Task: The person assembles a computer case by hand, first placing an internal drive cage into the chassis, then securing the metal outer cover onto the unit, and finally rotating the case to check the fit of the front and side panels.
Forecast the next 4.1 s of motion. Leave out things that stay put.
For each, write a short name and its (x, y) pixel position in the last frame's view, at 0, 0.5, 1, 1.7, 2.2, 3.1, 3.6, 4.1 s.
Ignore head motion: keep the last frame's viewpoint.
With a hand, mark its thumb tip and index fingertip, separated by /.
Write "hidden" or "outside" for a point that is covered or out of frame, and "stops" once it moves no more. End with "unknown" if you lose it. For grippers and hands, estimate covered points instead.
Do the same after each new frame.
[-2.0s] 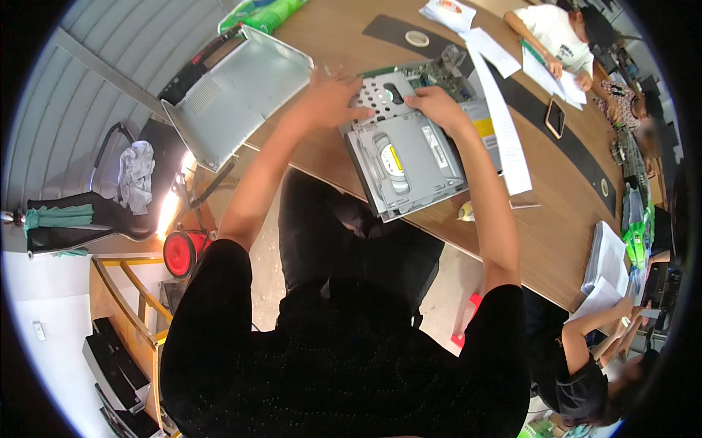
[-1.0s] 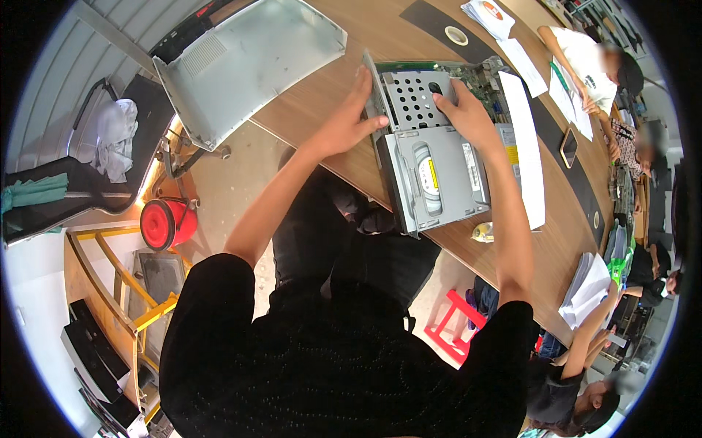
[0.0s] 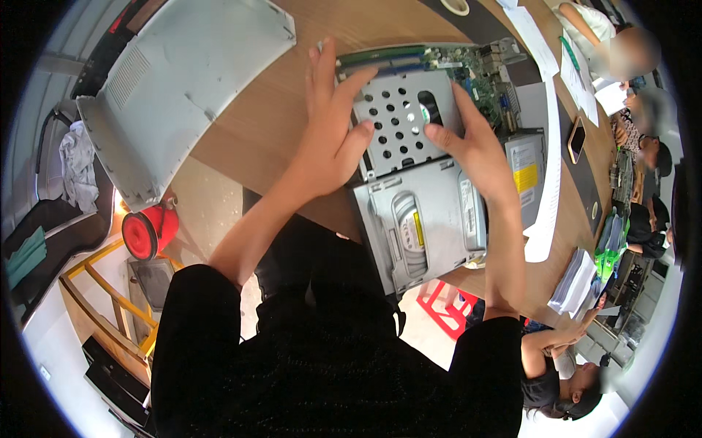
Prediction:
white case cover with black front panel: (178, 88) (178, 88) (178, 88) (166, 76) (174, 67) (151, 130) (188, 98) (183, 97)
white sheet of paper: (547, 170) (547, 170) (536, 160) (558, 155) (582, 253) (546, 224) (561, 227) (624, 159)
left hand: (366, 122)/(372, 70) (310, 132)/(262, 70) (106, 192)/(111, 179) (103, 161)/(117, 143) (114, 138)/(123, 122) (116, 214)/(119, 198) (153, 187)/(155, 163) (236, 90)/(236, 75)
right hand: (427, 125)/(441, 81) (445, 122)/(465, 78) (524, 229)/(552, 208) (570, 214)/(566, 210) (579, 272)/(573, 272) (543, 217)/(552, 208) (569, 212)/(574, 202) (522, 228)/(530, 218)

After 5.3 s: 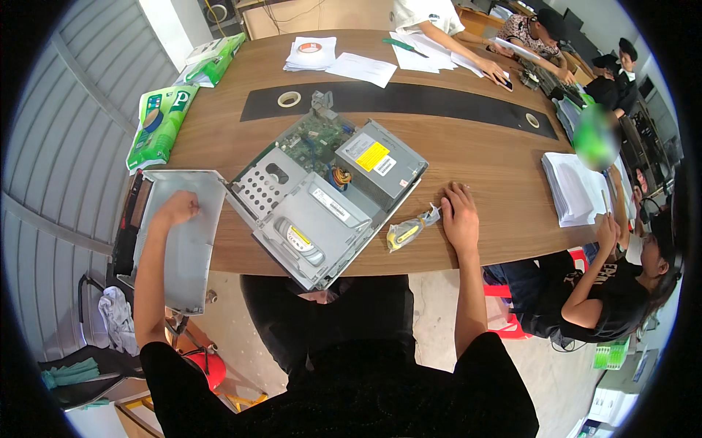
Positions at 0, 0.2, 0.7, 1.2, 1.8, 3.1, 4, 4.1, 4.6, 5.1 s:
left hand: (194, 210)/(193, 207) (198, 206)/(197, 204) (191, 209)/(192, 207) (191, 217)/(194, 217) (192, 219)/(194, 217) (190, 224)/(186, 222) (195, 222)/(194, 220) (194, 225)/(194, 223) (194, 227)/(195, 223) (194, 221)/(194, 218)

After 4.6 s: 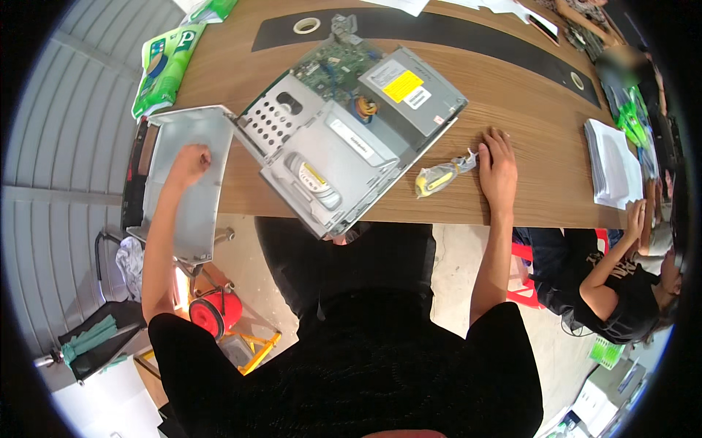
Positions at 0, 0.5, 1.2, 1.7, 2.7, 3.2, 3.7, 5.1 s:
white case cover with black front panel: (184, 181) (184, 181) (184, 181) (184, 181) (184, 181) (184, 181) (184, 181) (128, 230)
yellow-handled screwdriver in plastic wrap: (450, 172) (450, 172) (450, 172) (450, 172) (450, 172) (450, 172) (483, 184) (482, 182)
small silver screws: hidden hidden (211, 164) (213, 165) (511, 118) (503, 127) stops
left hand: (204, 166)/(205, 161) (204, 159)/(204, 156) (205, 167)/(206, 163) (210, 169)/(213, 162) (499, 113)/(502, 117) (469, 81)/(479, 78) (152, 251)/(145, 253) (138, 259)/(123, 248)
right hand: (486, 146)/(490, 135) (483, 153)/(484, 140) (483, 150)/(481, 137) (485, 150)/(484, 137) (508, 171)/(510, 165) (509, 169)/(511, 164) (531, 176)/(533, 170) (342, 242)/(325, 222)

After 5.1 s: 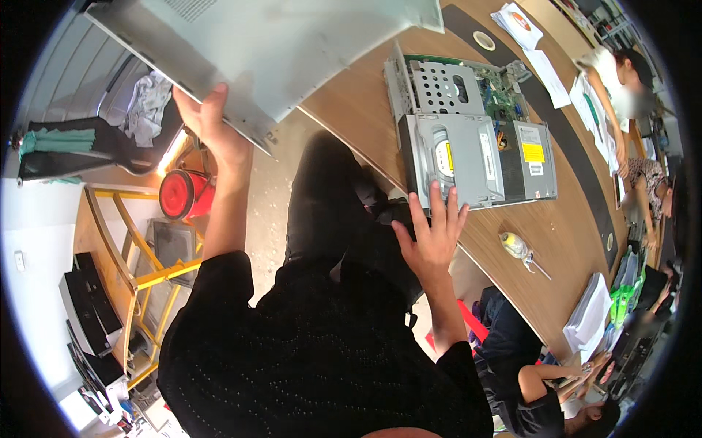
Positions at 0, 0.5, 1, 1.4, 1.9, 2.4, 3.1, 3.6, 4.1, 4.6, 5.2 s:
white case cover with black front panel: (263, 44) outside (428, 34) (399, 17) outside outside (384, 9) (438, 47) (483, 126) (476, 137) (470, 137)
left hand: (216, 86)/(200, 63) (289, 109)/(218, 78) (361, 139)/(307, 104) (349, 134)/(295, 101) (317, 89)/(270, 53) (328, 65)/(292, 37) (333, 90)/(289, 45) (353, 103)/(323, 52) (388, 84)/(430, 72) (379, 86)/(423, 80) (370, 86)/(390, 42)
right hand: (405, 222)/(414, 197) (447, 206)/(464, 169) (348, 203)/(386, 125) (376, 217)/(379, 184) (396, 232)/(393, 218) (402, 236)/(400, 224) (601, 94)/(586, 75) (575, 31)/(560, 33) (576, 186)/(568, 174) stops

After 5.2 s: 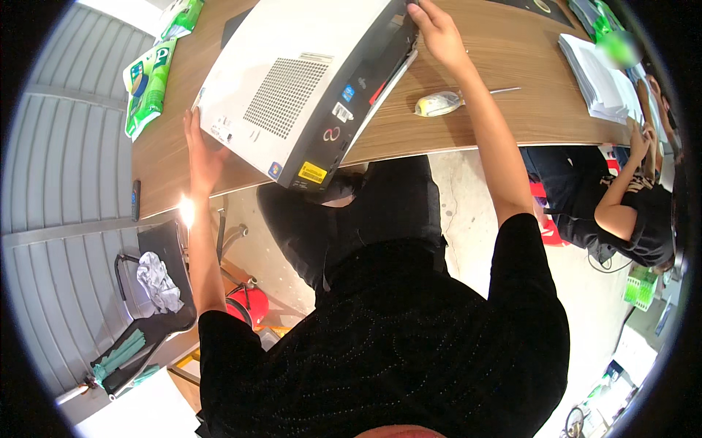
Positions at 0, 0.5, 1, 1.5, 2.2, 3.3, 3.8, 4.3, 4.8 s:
grey metal drive cage with optical drive: (287, 107) (287, 107) (287, 107) (287, 107) (287, 107) (287, 107) (287, 107) (299, 103) (378, 58)
open computer chassis with motherboard: (311, 83) (311, 83) (311, 83) (311, 83) (311, 83) (311, 83) (311, 83) (314, 78) (357, 51)
white case cover with black front panel: (305, 88) (305, 82) (227, 112) (223, 217) (213, 234) (150, 135) (135, 116) (142, 120) (150, 146)
left hand: (225, 142)/(196, 111) (196, 116)/(208, 110) (145, 145)/(159, 127) (173, 262)/(173, 242) (193, 286)/(190, 269) (205, 213)/(185, 207) (179, 189)/(151, 194) (161, 174)/(140, 182) (166, 171)/(142, 180)
right hand: (412, 5)/outside outside outside (306, 222)/(278, 192) (264, 188)/(244, 176) (148, 7)/(155, 2) (136, 22)/(154, 2) (302, 195)/(284, 169) (433, 108)/(414, 81)

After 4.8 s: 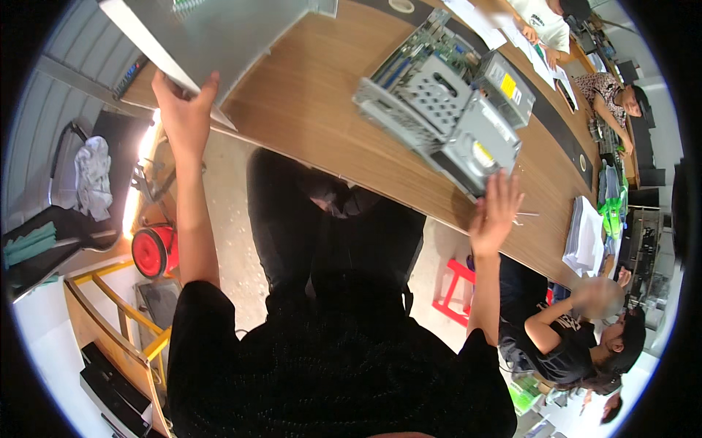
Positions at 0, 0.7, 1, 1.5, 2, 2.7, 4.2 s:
grey metal drive cage with optical drive: (464, 126) (487, 119) (487, 119) (488, 130) (517, 170) (519, 173) hidden
open computer chassis with motherboard: (452, 106) (461, 103) (461, 103) (464, 103) (477, 151) (478, 148) (538, 103)
white case cover with black front panel: (214, 33) (189, 62) (189, 60) (196, 45) (196, 50) (192, 48) (215, 9)
yellow-handled screwdriver in plastic wrap: (513, 215) (531, 212) (529, 224) stops
left hand: (211, 75)/(172, 63) (207, 86)/(168, 80) (209, 87)/(169, 81) (213, 91)/(171, 83) (216, 95)/(172, 87) (219, 94)/(172, 85) (215, 98)/(174, 89)
right hand: (482, 198)/(488, 172) (528, 210)/(535, 201) (508, 156)/(514, 141) (399, 120)/(411, 123) (500, 230)/(494, 242) (424, 166)/(432, 165) (596, 59)/(595, 66)

